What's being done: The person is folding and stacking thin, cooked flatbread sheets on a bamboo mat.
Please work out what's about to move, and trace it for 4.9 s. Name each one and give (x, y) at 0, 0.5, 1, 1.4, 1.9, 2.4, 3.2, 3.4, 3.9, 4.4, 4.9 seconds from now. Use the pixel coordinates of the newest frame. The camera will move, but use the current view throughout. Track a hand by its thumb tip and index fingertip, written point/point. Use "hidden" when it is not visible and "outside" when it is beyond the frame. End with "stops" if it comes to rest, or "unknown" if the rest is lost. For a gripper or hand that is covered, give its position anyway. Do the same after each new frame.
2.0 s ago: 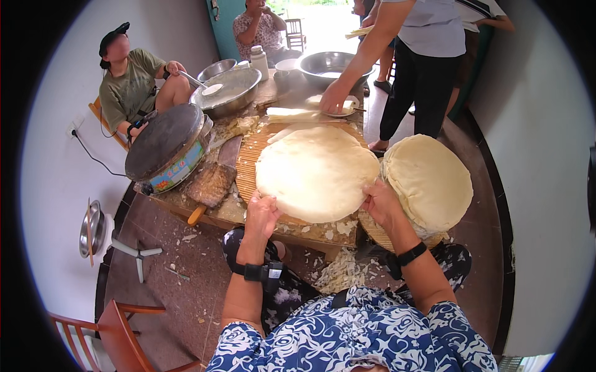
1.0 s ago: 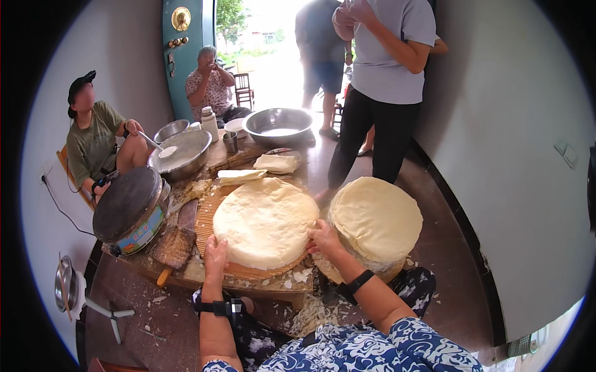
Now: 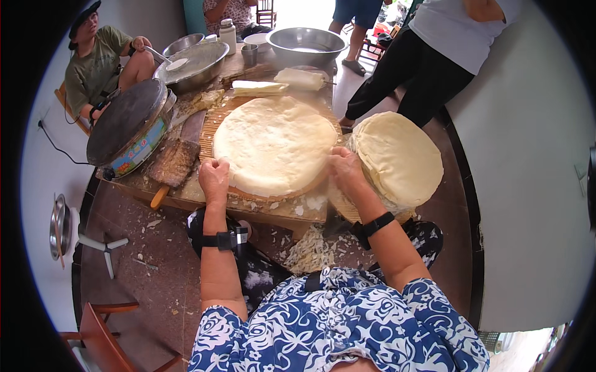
thin round flatbread sheet: (398, 158) (398, 158) (398, 158) (398, 158) (397, 157) (402, 156) (426, 109) (419, 114) (373, 67) (259, 143) (258, 143)
left hand: (223, 161)/(220, 168) (226, 167)/(215, 155) (228, 169)/(221, 162) (228, 171)/(221, 166) (226, 164)/(222, 162) (226, 167)/(222, 163) (227, 175)/(223, 167) (228, 173)/(226, 165) (267, 179)/(268, 167) (214, 163)/(236, 152) (214, 173)/(227, 156)
right hand: (327, 157)/(326, 152) (326, 163)/(326, 154) (321, 165)/(323, 155) (374, 179)/(383, 165) (378, 181)/(382, 177) (399, 175)/(398, 168) (461, 119)/(460, 121) (464, 96)/(463, 100) (393, 13)/(397, 9) (313, 163)/(304, 152) (318, 125)/(305, 114)

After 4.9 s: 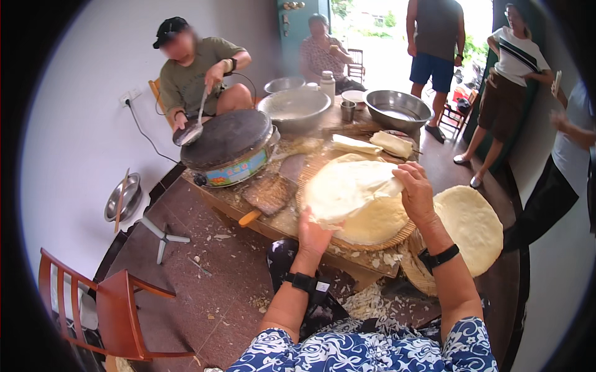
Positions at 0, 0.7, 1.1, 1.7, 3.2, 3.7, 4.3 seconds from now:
left hand: (307, 204)/(321, 193) (318, 206)/(314, 190) (323, 207)/(307, 189) (317, 201)/(301, 186) (319, 196)/(309, 182) (314, 197)/(307, 184) (312, 197)/(309, 184)
right hand: (405, 182)/(397, 172) (403, 208)/(400, 197) (400, 216)/(398, 207) (397, 214)/(396, 202) (416, 208)/(414, 195) (409, 191)/(417, 178) (403, 181)/(407, 174)

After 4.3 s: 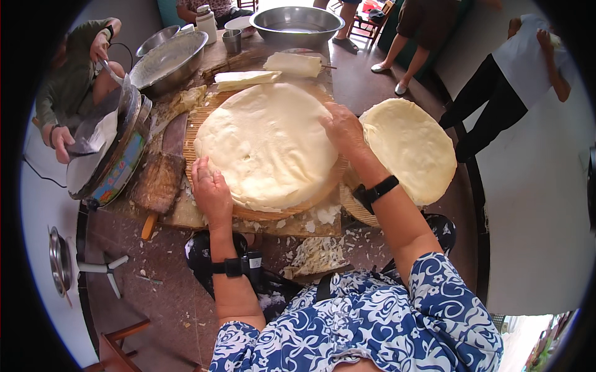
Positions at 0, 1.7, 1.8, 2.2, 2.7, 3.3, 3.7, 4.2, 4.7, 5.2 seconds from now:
thin round flatbread sheet: (266, 146) (253, 142) (253, 142) (253, 142) (253, 142) (253, 142) (253, 142) hidden hidden hidden
thin round flatbread sheet: (409, 151) (404, 151) (404, 151) (408, 148) (413, 147) (392, 144) (357, 142) (279, 126) (271, 149) (273, 146)
left hand: (213, 171)/(205, 157) (353, 189)/(347, 171) (360, 185)/(353, 169) (370, 167)/(362, 156) (385, 164)/(381, 159) (374, 143)/(371, 128) (368, 151)/(367, 124) (226, 154)/(225, 138) (217, 172)/(215, 168) (217, 169)/(204, 154)
right hand: (322, 116)/(325, 106) (394, 198)/(400, 179) (394, 198)/(400, 179) (406, 188)/(408, 177) (410, 180)/(411, 172) (436, 191)/(427, 186) (408, 188)/(400, 188) (353, 147)/(353, 139) (337, 155)/(339, 147) (342, 152)/(348, 143)

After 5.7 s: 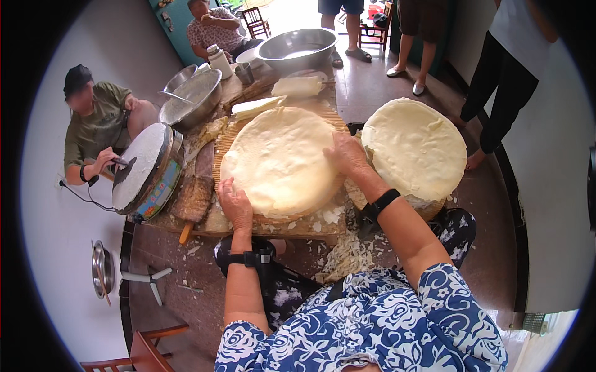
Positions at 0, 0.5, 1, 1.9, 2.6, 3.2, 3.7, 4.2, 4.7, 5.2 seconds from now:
thin round flatbread sheet: (413, 148) (413, 148) (411, 148) (327, 74) (282, 159) (282, 160) (274, 165) (278, 161) stops
left hand: (237, 190)/(231, 179) (232, 188)/(228, 179) (232, 185)/(228, 175) (241, 186)/(234, 177) (227, 187)/(228, 180) (236, 190)/(227, 178) (235, 194)/(228, 184) (242, 187)/(234, 177) (243, 184)/(237, 176) (248, 185)/(240, 178)
right hand: (325, 148)/(334, 141) (366, 177)/(370, 160) (400, 185)/(403, 167) (352, 90)/(346, 77) (272, 198)/(268, 185) (330, 133)/(338, 123) (323, 150)/(331, 141) (455, 194)/(457, 185) (407, 230)/(406, 215) (402, 191)/(403, 173)

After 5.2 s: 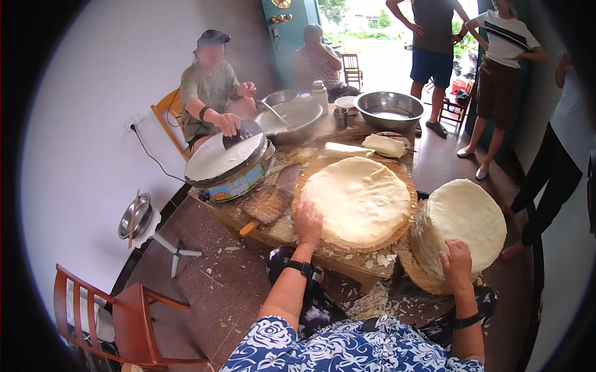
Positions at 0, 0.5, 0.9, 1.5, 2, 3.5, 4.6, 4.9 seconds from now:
thin round flatbread sheet: (467, 223) (467, 223) (467, 223) (467, 223) (467, 223) (467, 223) (480, 205) (491, 170)
right hand: (442, 256)/(448, 241) (439, 255)/(451, 237) (437, 257)/(449, 237) (438, 255)/(449, 237) (438, 255)/(449, 237) (443, 251)/(449, 237) (494, 220)/(494, 219) (511, 176)/(510, 172)

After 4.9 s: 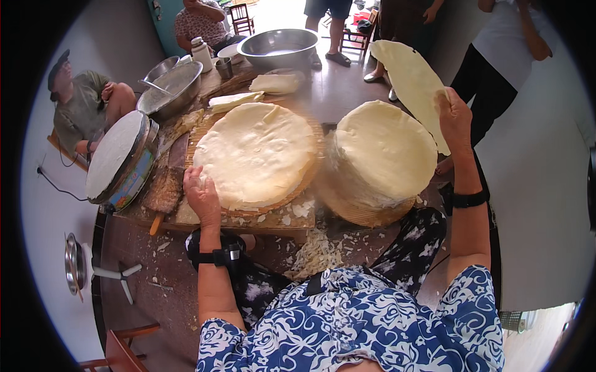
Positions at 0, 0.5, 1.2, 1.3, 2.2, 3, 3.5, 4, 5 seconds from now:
thin round flatbread sheet: (413, 88) (251, 144) (256, 148) (256, 151) (251, 154) (252, 155) (255, 154) (257, 156) (252, 154)
left hand: (208, 178)/(201, 166) (207, 188)/(211, 179) (221, 188)/(213, 180) (221, 191)/(211, 181) (225, 191)/(207, 181) (234, 192)/(217, 181) (229, 193)/(214, 179) (225, 192)/(211, 181) (218, 195)/(204, 183)
right hand: (439, 93)/(436, 90) (260, 176)/(254, 164) (257, 198)/(251, 185) (256, 199)/(250, 187) (259, 207)/(251, 187) (296, 135)/(300, 120) (301, 120)/(303, 110) (303, 123)/(302, 112) (301, 146)/(302, 143)

